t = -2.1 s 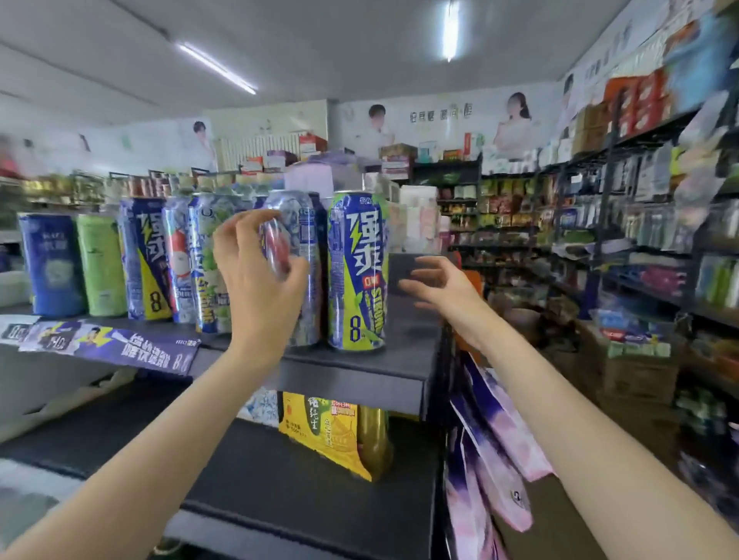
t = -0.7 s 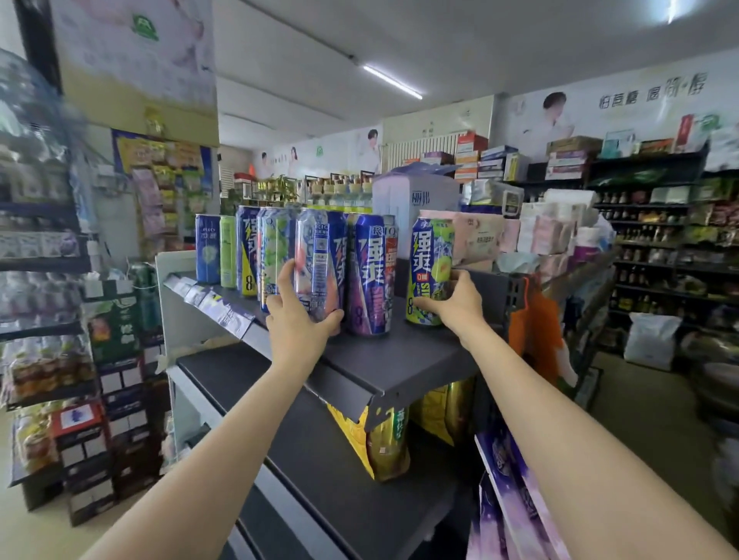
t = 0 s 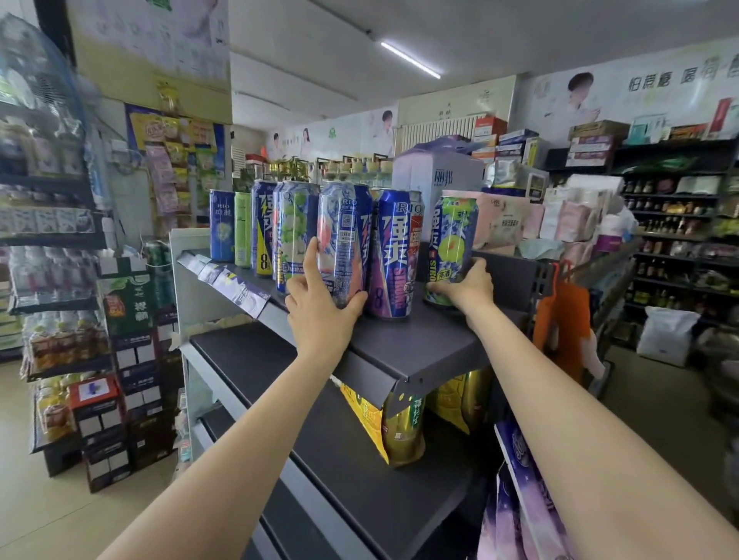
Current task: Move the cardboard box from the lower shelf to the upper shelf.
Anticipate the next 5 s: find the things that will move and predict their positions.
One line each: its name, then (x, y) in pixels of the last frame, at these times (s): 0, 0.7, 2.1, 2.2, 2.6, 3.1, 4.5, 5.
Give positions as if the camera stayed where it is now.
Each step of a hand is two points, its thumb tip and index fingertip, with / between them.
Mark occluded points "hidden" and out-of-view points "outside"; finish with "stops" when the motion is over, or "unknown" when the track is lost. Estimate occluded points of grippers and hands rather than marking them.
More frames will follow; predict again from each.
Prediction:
green and blue lime drink can: (450, 252) (463, 251) (475, 247) stops
purple and blue grape drink can: (395, 254) (395, 254) (444, 250) (446, 249) (456, 250) stops
pink and blue peach drink can: (343, 248) (342, 248) (344, 245) (344, 247) (349, 256) (361, 254) (345, 246) (337, 240)
left hand: (363, 289)/(312, 237) (362, 291)/(313, 240) (359, 289)/(312, 238) (359, 289)/(315, 234) (296, 255)/(292, 228) (289, 222)/(264, 200) (306, 252)/(288, 217) (305, 252)/(289, 217)
right hand: (428, 284)/(465, 266) (450, 285)/(474, 272) (420, 286)/(469, 263) (418, 286)/(470, 264) (358, 249)/(395, 242) (319, 289)/(395, 260) (377, 289)/(426, 272) (387, 283)/(426, 277)

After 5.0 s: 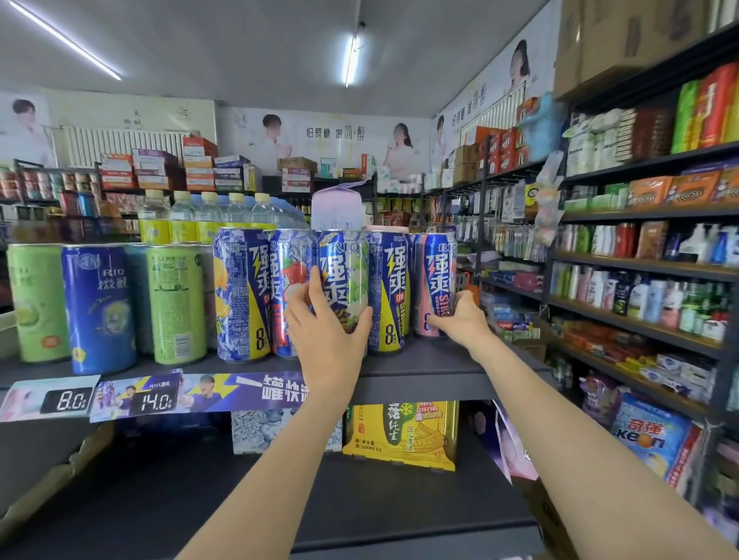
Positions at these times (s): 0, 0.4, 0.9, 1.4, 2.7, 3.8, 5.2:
purple and blue grape drink can: (413, 275) (413, 275) (413, 275) (413, 275) (413, 275) (382, 278) (391, 284)
blue and yellow lemon drink can: (388, 291) (388, 291) (447, 292) stops
left hand: (366, 306)/(313, 271) (366, 307)/(313, 268) (362, 314)/(311, 276) (361, 315)/(311, 274) (363, 312)/(313, 274) (361, 317)/(312, 271) (364, 329)/(314, 286)
right hand: (425, 314)/(450, 300) (380, 320)/(406, 290) (428, 324)/(464, 297) (431, 326)/(474, 298) (368, 322)/(378, 291) (365, 314)/(396, 294) (446, 305)/(482, 264)

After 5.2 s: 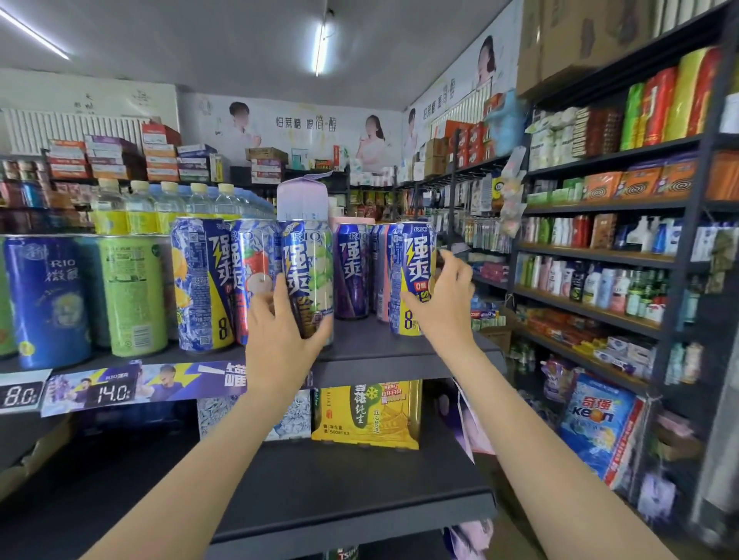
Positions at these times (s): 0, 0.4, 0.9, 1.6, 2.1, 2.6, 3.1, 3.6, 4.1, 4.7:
silver and blue green-grape drink can: (308, 283) (351, 277) (366, 269) (365, 270) (366, 270) (360, 270) (360, 270) (360, 270) (360, 270) hidden
red and blue lychee drink can: (255, 277) (255, 277) (255, 277) (255, 277) (255, 277) (255, 277) (259, 283) (277, 284) (340, 283) (349, 282)
left hand: (327, 316)/(277, 275) (362, 319)/(328, 300) (370, 311)/(340, 291) (376, 316)/(346, 291) (373, 316)/(339, 283) (325, 294)/(324, 266) (219, 314)/(186, 280) (214, 306)/(183, 273) (212, 308)/(178, 273) (350, 330)/(322, 266)
right hand: (405, 291)/(439, 252) (395, 308)/(416, 288) (394, 307)/(417, 286) (397, 306)/(419, 284) (397, 305)/(416, 282) (397, 309)/(424, 281) (251, 312)/(282, 285) (252, 311)/(299, 283) (321, 308)/(364, 275) (405, 308)/(440, 268)

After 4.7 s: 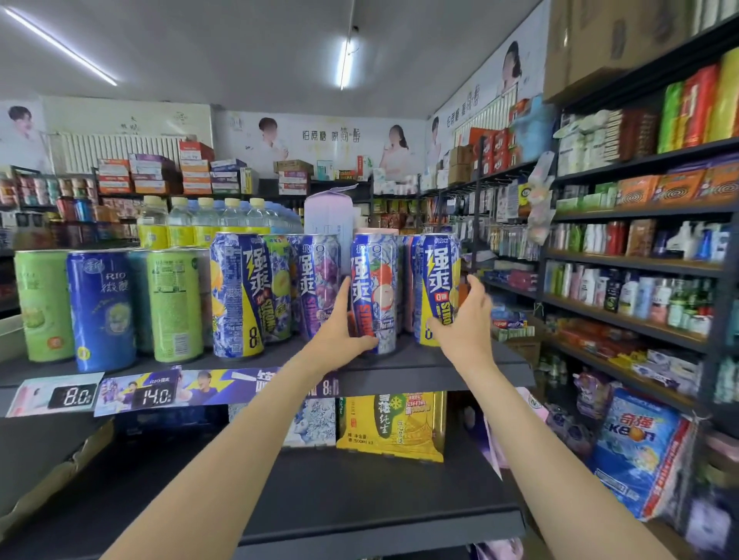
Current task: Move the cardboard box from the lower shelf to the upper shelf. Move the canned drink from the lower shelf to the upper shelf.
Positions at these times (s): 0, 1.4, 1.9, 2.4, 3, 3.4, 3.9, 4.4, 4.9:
red and blue lychee drink can: (374, 293) (389, 292) stops
purple and blue grape drink can: (319, 286) (319, 286) (330, 284) (332, 282) (332, 278) (334, 275) (336, 273) (337, 271) hidden
blue and yellow citrus drink can: (294, 283) (294, 283) (294, 283) (294, 283) (294, 283) (294, 283) (294, 283) (301, 280) (320, 282)
left hand: (375, 340)/(348, 277) (256, 307)/(224, 277) (258, 321)/(211, 277) stops
right hand: (429, 318)/(464, 279) (317, 314)/(331, 268) (319, 304)/(355, 268) (319, 311)/(355, 277) (320, 304)/(349, 279) (321, 301)/(348, 278) (323, 293)/(341, 275) (293, 308)/(320, 287) (318, 308)/(350, 284)

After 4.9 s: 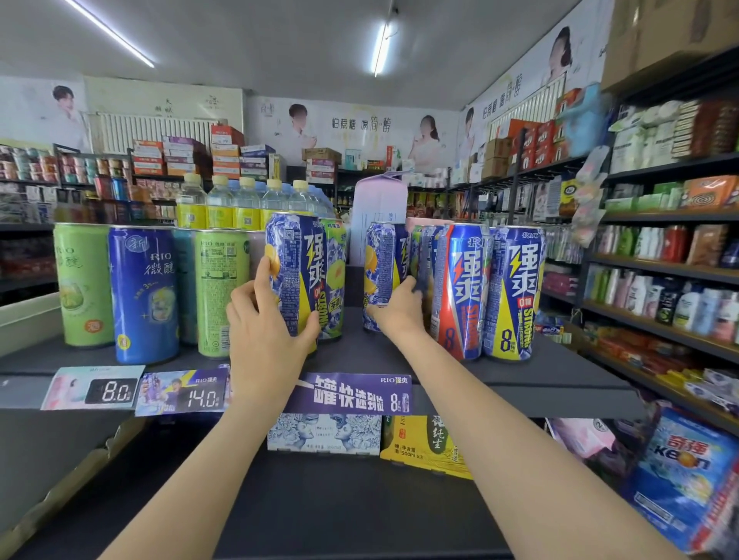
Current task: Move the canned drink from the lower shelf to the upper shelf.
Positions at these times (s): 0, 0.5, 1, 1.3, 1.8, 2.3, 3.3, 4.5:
blue and yellow citrus drink can: (296, 281) (295, 280) (295, 282) (295, 282) (295, 282) (293, 282) (292, 283) (380, 291)
green and blue lime drink can: (331, 279) (331, 279) (331, 279) (331, 279) (331, 278) (380, 282) (396, 282) (404, 273)
left hand: (311, 314)/(265, 262) (310, 314)/(264, 260) (313, 314)/(265, 259) (312, 313)/(264, 260) (311, 315)/(263, 260) (311, 315)/(265, 261) (312, 314)/(264, 260) (400, 318)/(344, 254)
right hand: (371, 305)/(405, 280) (368, 315)/(404, 287) (377, 311)/(422, 276) (371, 312)/(420, 275) (315, 303)/(336, 274) (361, 310)/(389, 277) (382, 321)/(429, 277) (433, 321)/(488, 263)

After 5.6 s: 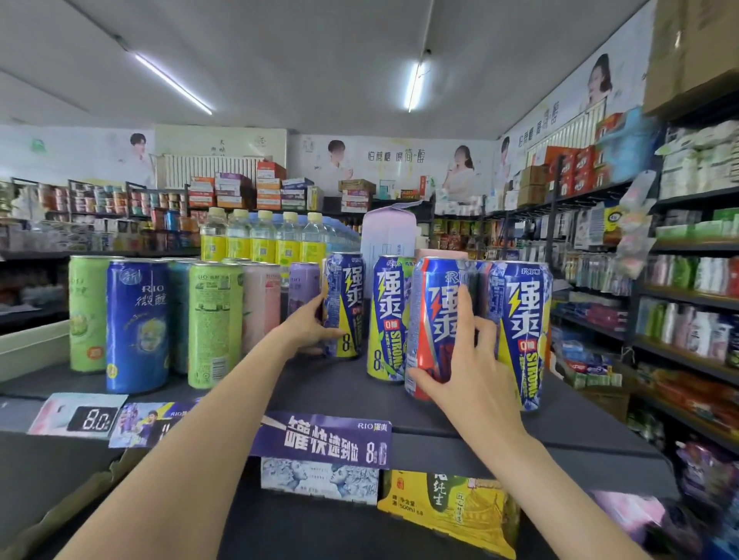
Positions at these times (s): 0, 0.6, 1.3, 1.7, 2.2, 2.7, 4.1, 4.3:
red and blue lychee drink can: (440, 329) (435, 325) (431, 329) (437, 329) (368, 326) (351, 319) (361, 306) (359, 307)
blue and yellow citrus drink can: (343, 305) (358, 302) (359, 301) (354, 301) (331, 282) hidden hidden hidden
green and blue lime drink can: (390, 319) (390, 319) (390, 319) (390, 319) (390, 319) (390, 319) (371, 313) (370, 313)
left hand: (343, 334)/(333, 298) (365, 336)/(343, 295) (362, 331)/(335, 299) (341, 331)/(332, 292) (333, 321)/(340, 298) (355, 351)/(338, 309) (359, 340)/(333, 277) (357, 340)/(334, 284)
right hand: (407, 366)/(464, 285) (395, 353)/(460, 279) (394, 354)/(460, 281) (395, 356)/(469, 283) (326, 364)/(389, 274) (421, 346)/(445, 287) (381, 350)/(403, 274) (380, 351)/(400, 277)

